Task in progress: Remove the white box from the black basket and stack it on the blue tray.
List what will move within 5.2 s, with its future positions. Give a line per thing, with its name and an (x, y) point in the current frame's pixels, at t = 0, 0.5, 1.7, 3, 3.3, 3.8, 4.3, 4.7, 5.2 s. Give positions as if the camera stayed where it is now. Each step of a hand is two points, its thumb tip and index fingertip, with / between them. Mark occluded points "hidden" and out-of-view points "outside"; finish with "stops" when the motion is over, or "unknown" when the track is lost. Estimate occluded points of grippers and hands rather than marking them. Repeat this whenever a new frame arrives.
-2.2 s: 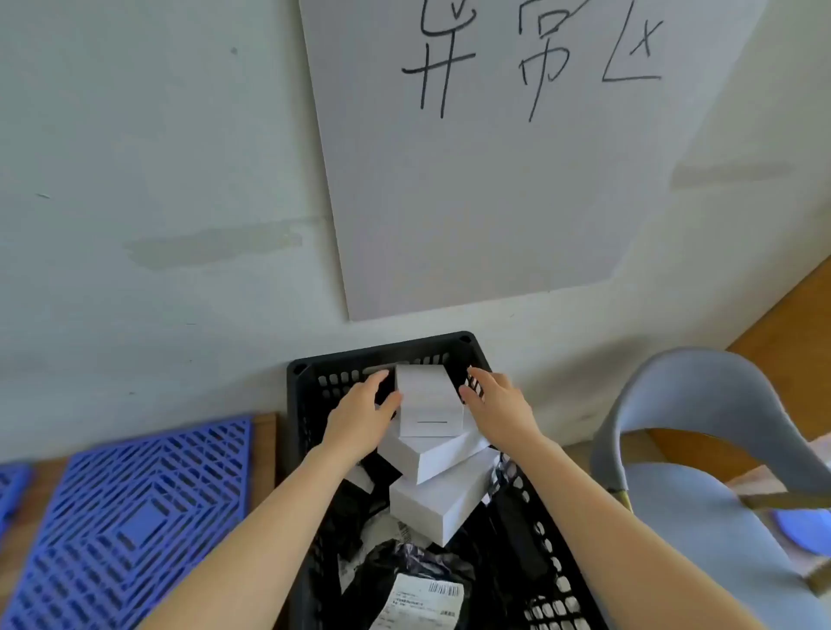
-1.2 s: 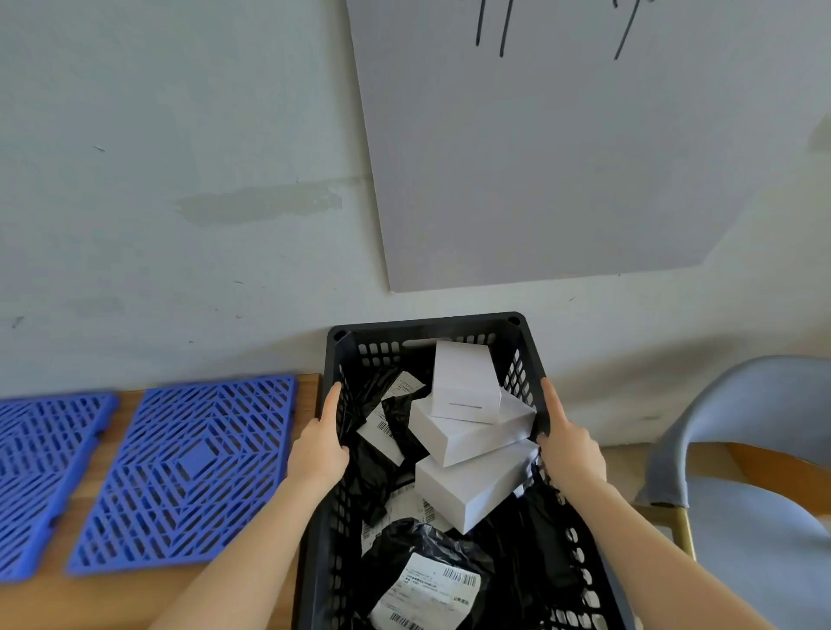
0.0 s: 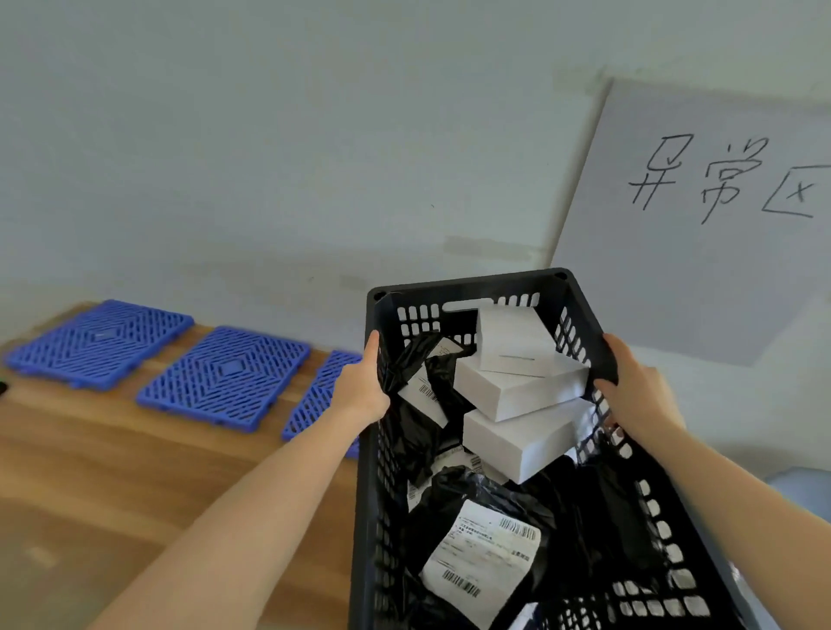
black plastic basket: (513, 474) (343, 480) (234, 461) (220, 382) stops
white box: (515, 342) (312, 333) (119, 369) (117, 379) (117, 365) (11, 307) outside outside (3, 285)
white box: (519, 387) (327, 378) (159, 404) (179, 399) stops
white box: (526, 440) (329, 436) (196, 418) (190, 431) stops
black package with torn label: (422, 396) (203, 427) (66, 493) (109, 431) stops
black package with white label: (478, 552) (264, 598) (238, 493) (219, 474) stops
left hand: (377, 397)/(371, 327) (116, 424)/(105, 335) outside (102, 373)/(90, 362) (92, 368)/(74, 348) outside outside outside outside
right hand: (607, 382)/(604, 338) (408, 358)/(394, 322) (211, 344)/(187, 315) (117, 349)/(140, 335) (108, 343)/(121, 348) (22, 306)/(34, 292) outside outside outside

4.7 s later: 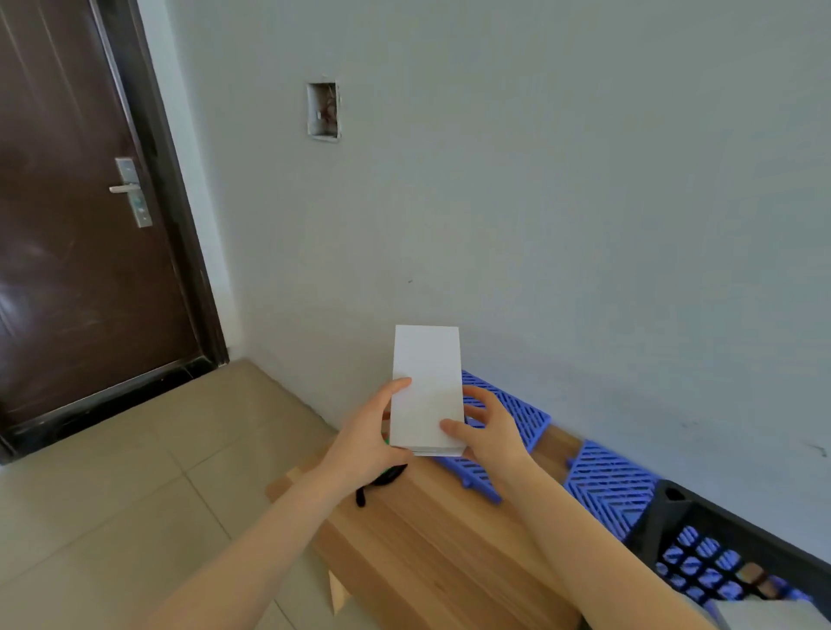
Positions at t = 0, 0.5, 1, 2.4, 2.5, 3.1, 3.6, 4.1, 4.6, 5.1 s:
white box: (427, 388) (461, 373) (470, 402) (468, 399) (467, 392) stops
white box: (766, 616) (766, 616) (766, 616) (766, 616) (766, 616) (766, 616) outside outside outside (752, 567)
left hand: (416, 454)/(410, 380) (437, 409)/(447, 354) (445, 413)/(461, 378) (446, 399)/(457, 373) (448, 384)/(455, 364) (546, 388)/(559, 373) outside outside/(803, 602) outside outside/(798, 563)
right hand: (441, 421)/(458, 389) (465, 391)/(485, 374) (467, 406)/(486, 399) (470, 397)/(490, 401) (477, 394)/(495, 398) (614, 414)/(629, 408) outside outside outside outside

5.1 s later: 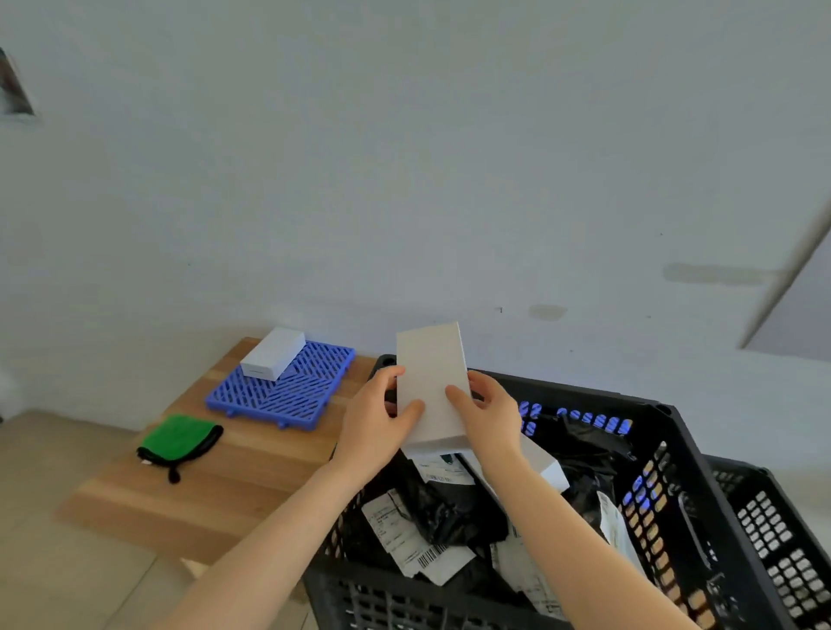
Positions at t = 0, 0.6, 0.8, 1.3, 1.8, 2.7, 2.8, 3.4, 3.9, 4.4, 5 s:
white box: (432, 387) (223, 340) (182, 344) (199, 329) (246, 341) (266, 335) stops
white box: (535, 468) (535, 468) (535, 468) (535, 468) (535, 468) (535, 468) (535, 468) (535, 468) (535, 468) (519, 477) (503, 458)
left hand: (420, 397)/(404, 363) (202, 353)/(195, 325) (162, 355)/(157, 333) (193, 359)/(191, 322) (235, 365)/(238, 336) (254, 354)/(258, 329) (252, 356)/(258, 328) (267, 306)/(274, 286) (397, 400)/(411, 375) (494, 451)/(492, 405) (506, 463)/(494, 426)
right hand: (452, 385)/(465, 372) (238, 336)/(261, 323) (193, 351)/(219, 327) (202, 340)/(228, 318) (239, 356)/(265, 338) (257, 349)/(283, 332) (257, 347)/(283, 329) (303, 307)/(309, 301) (443, 402)/(449, 391) (526, 428)/(547, 416) (512, 442)/(522, 427)

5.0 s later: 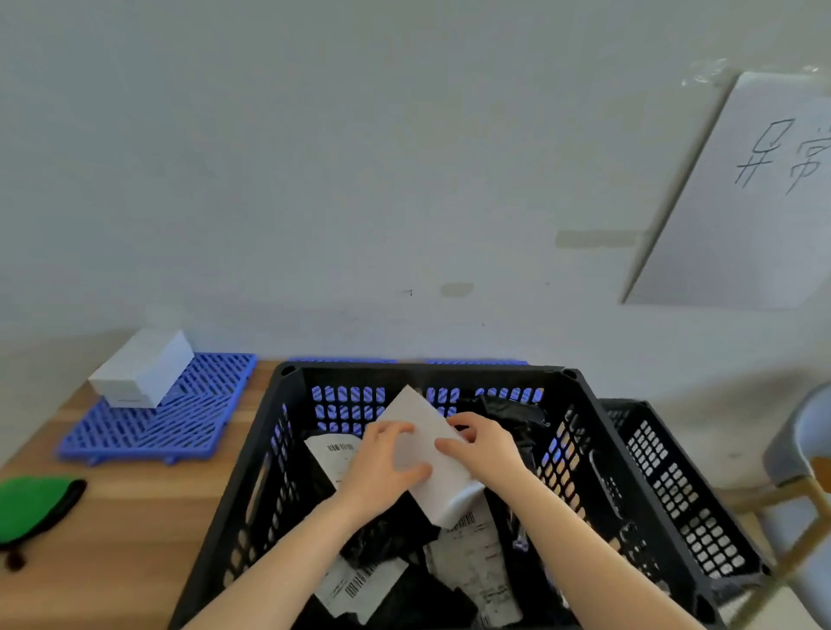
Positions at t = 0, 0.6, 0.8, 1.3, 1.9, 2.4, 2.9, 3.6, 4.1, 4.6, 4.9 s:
white box: (428, 452) (233, 390) (116, 397) outside (92, 356) (128, 353) (144, 355) (143, 365) (121, 352) stops
left hand: (431, 463)/(414, 424) (217, 427)/(180, 387) (87, 446)/(42, 399) outside (56, 396)/(54, 348) (93, 378)/(98, 343) (98, 388)/(100, 353) (91, 396)/(88, 364) (76, 402)/(61, 356) (74, 394)/(68, 353) (79, 332)/(82, 318)
right hand: (434, 438)/(443, 418) (251, 387)/(270, 364) (128, 394)/(154, 366) outside/(39, 385) (82, 362)/(116, 338) (114, 359)/(144, 340) (141, 372)/(161, 358) (124, 404)/(150, 382) (90, 401)/(104, 356) (94, 404)/(106, 358) (121, 351)/(139, 332)

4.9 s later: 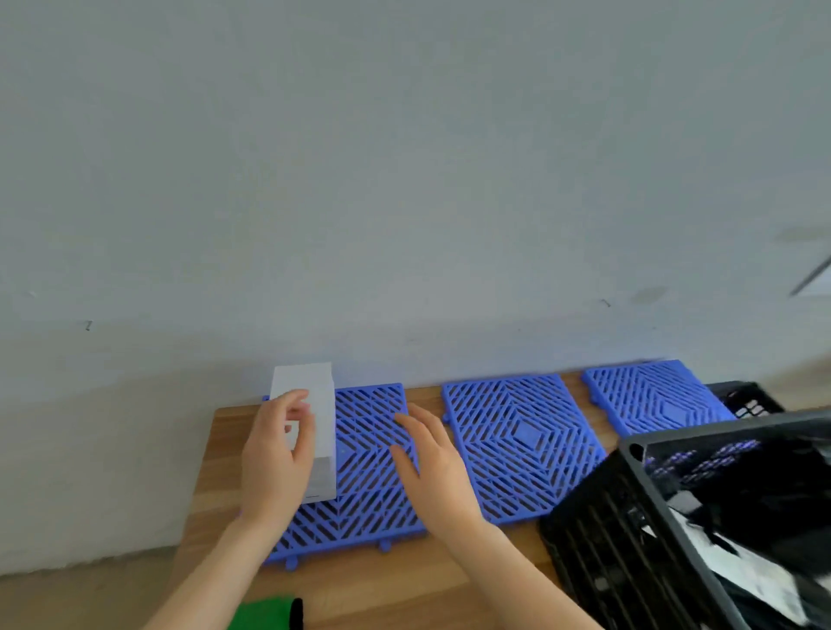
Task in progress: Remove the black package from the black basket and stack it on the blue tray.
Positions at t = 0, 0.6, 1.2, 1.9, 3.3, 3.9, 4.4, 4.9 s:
black package with torn label: (734, 565) (734, 565) (780, 603) outside (553, 372) (492, 414) (493, 412) (530, 434)
left hand: (309, 418)/(304, 396) (815, 549)/outside (805, 619)/(716, 516) (827, 603)/(745, 518) (537, 396)/(519, 346) (500, 434)/(484, 404) (500, 432)/(481, 404) (490, 382)/(489, 373)
right hand: (393, 444)/(395, 409) outside (742, 539)/(723, 501) (805, 600)/(764, 534) (551, 391)/(563, 341) (504, 425)/(517, 397) (505, 418)/(517, 389) (514, 367)/(514, 339)

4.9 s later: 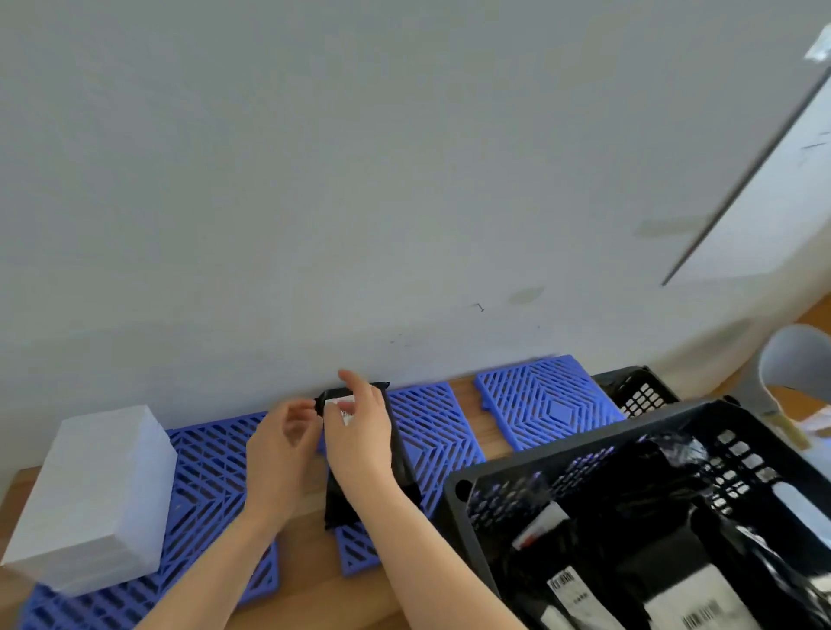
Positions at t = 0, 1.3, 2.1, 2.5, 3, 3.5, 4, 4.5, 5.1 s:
black package with white label: (766, 565) (736, 562) (815, 571) (676, 509) (425, 377) (369, 426) (368, 435) (374, 437) (374, 437)
left hand: (318, 416)/(317, 406) (753, 540)/(725, 514) (793, 551)/(766, 510) (656, 545)/(607, 474) (386, 413)/(367, 358) (346, 449)/(343, 405) (358, 459)/(340, 427) (367, 396)/(359, 371) (687, 537)/(675, 498)
right hand: (333, 401)/(338, 365) (778, 606)/(767, 547) outside (751, 559)/(710, 482) (448, 409)/(469, 335) (399, 448)/(391, 390) (396, 457)/(385, 398) (442, 379)/(438, 350) (762, 476)/(736, 456)

